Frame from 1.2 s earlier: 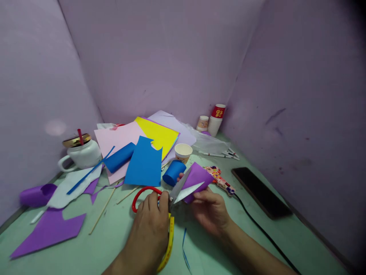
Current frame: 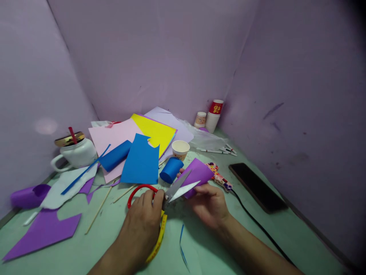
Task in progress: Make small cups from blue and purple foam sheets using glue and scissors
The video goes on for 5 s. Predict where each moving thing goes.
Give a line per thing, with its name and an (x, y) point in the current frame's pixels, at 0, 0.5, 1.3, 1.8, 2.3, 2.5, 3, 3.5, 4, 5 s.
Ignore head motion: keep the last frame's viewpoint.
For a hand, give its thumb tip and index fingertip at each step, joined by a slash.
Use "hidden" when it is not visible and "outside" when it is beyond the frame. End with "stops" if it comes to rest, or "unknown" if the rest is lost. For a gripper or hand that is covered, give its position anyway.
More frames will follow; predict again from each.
scissors with red and yellow handles: (166, 198) (165, 197) (166, 198) (165, 198) (137, 184) (121, 184) (126, 184) stops
purple foam cup: (196, 178) (196, 178) (194, 179) (194, 179) (196, 175) (185, 189) (177, 214) (170, 193) stops
left hand: (151, 207)/(163, 195) (150, 206)/(161, 199) (150, 205)/(160, 197) (151, 205)/(160, 198) (133, 195)/(138, 185) (118, 197)/(123, 184) (140, 204)/(153, 201) (165, 206)/(173, 204) stops
right hand: (195, 188)/(186, 167) (195, 190)/(187, 166) (192, 191)/(187, 170) (192, 191)/(189, 173) (193, 187)/(194, 176) (180, 207)/(176, 181) (180, 230)/(165, 200) (186, 212)/(182, 184) (172, 213)/(180, 206) (179, 206)/(180, 215)

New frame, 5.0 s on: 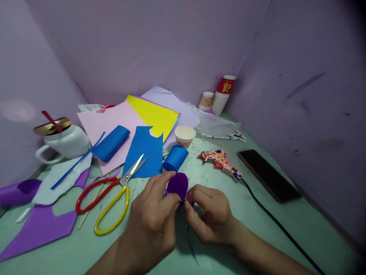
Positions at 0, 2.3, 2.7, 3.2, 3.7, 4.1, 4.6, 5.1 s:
scissors with red and yellow handles: (123, 181) hidden (167, 195) stops
purple foam cup: (177, 187) (204, 175) (204, 178) (202, 178) (203, 177) (202, 178) (200, 181) (196, 183)
right hand: (187, 204)/(189, 215) (208, 179)/(195, 163) (208, 184)/(193, 166) (206, 183)/(192, 167) (205, 179)/(192, 166) (203, 179)/(189, 167) (201, 183)/(186, 170) (197, 187)/(183, 173)

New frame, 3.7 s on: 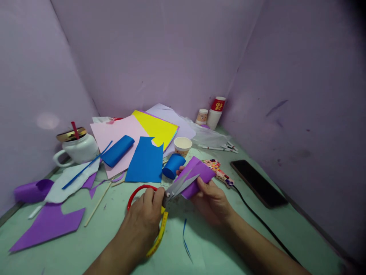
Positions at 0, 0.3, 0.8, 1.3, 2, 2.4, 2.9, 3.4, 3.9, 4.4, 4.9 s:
scissors with red and yellow handles: (167, 196) (166, 194) (166, 195) (166, 194) (166, 194) (166, 195) (165, 194) (131, 175) (120, 172) (158, 194) (161, 196)
purple foam cup: (196, 176) (195, 177) (193, 180) (191, 182) (188, 185) (188, 185) (186, 185) (187, 186) (188, 180) (188, 173) (189, 173)
left hand: (152, 206)/(163, 196) (152, 206)/(163, 197) (153, 207)/(164, 195) (155, 206)/(165, 191) (156, 206)/(165, 190) (154, 208)/(164, 192) (153, 207)/(163, 195) (129, 183)/(129, 176) (123, 177)/(120, 173) (150, 207)/(158, 189) (151, 211)/(160, 193)
right hand: (197, 177)/(188, 168) (196, 177)/(186, 169) (194, 180)/(183, 172) (191, 184)/(180, 174) (185, 192)/(175, 177) (186, 192)/(175, 178) (185, 189)/(175, 177) (189, 191)/(177, 176) (192, 181)/(182, 172) (189, 183)/(182, 167) (185, 186)/(183, 171)

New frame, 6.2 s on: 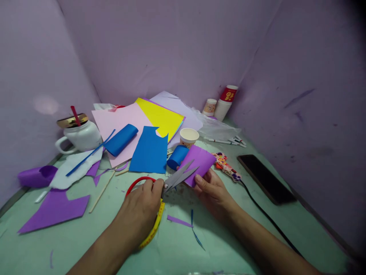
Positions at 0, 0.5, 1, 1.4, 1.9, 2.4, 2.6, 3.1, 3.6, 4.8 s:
left hand: (151, 197)/(159, 196) (151, 193)/(158, 188) (152, 196)/(158, 195) (152, 197)/(159, 196) (153, 199)/(161, 195) (154, 197)/(162, 193) (152, 199)/(162, 193) (155, 199)/(164, 192) stops
right hand: (194, 176)/(189, 159) (196, 174)/(191, 160) (195, 174)/(191, 156) (196, 171)/(192, 160) (196, 171)/(193, 159) (194, 176)/(190, 165) (194, 175)/(190, 162) (191, 180)/(189, 165) (190, 181)/(187, 167) (193, 179)/(190, 166)

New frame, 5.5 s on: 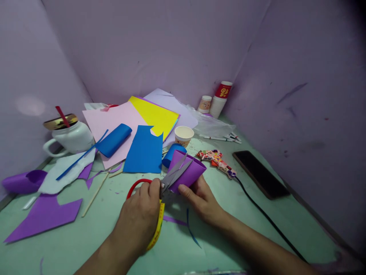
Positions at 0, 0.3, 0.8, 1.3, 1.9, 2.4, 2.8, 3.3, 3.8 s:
scissors with red and yellow handles: (162, 186) (162, 184) (151, 176) (106, 165) (152, 180) (157, 180) (163, 180) (146, 180) (146, 182)
purple foam cup: (186, 173) (182, 175) (175, 175) (176, 178) (176, 181) (174, 185) stops
left hand: (150, 198)/(158, 190) (149, 198)/(157, 188) (141, 185)/(146, 179) (110, 169)/(104, 168) (174, 195)/(159, 175) (163, 200)/(161, 177) (164, 196)/(164, 177) (160, 184)/(151, 175) (164, 184)/(154, 176)
right hand: (180, 185)/(179, 167) (177, 188)/(176, 169) (181, 185)/(171, 166) (184, 182)/(170, 169) (183, 192)/(168, 169) (191, 177)/(190, 174) (178, 202)/(173, 198) (176, 200)/(175, 196) (176, 199)/(177, 197)

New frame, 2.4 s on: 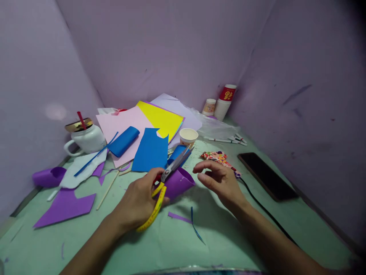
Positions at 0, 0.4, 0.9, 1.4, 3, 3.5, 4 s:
scissors with red and yellow handles: (163, 178) (169, 178) (153, 177) (153, 179) hidden (152, 190) (153, 190)
purple foam cup: (179, 183) (183, 186) (180, 184) (181, 183) (191, 172) (188, 178) (189, 177)
left hand: (168, 197)/(167, 175) (169, 193)/(170, 175) (166, 181)/(158, 173) (170, 180)/(160, 174) unknown
right hand: (195, 175)/(194, 173) (183, 199)/(178, 195) (181, 196)/(180, 193) (181, 195)/(182, 193) (193, 178)/(189, 169) (194, 181)/(186, 175) (194, 179)/(188, 176)

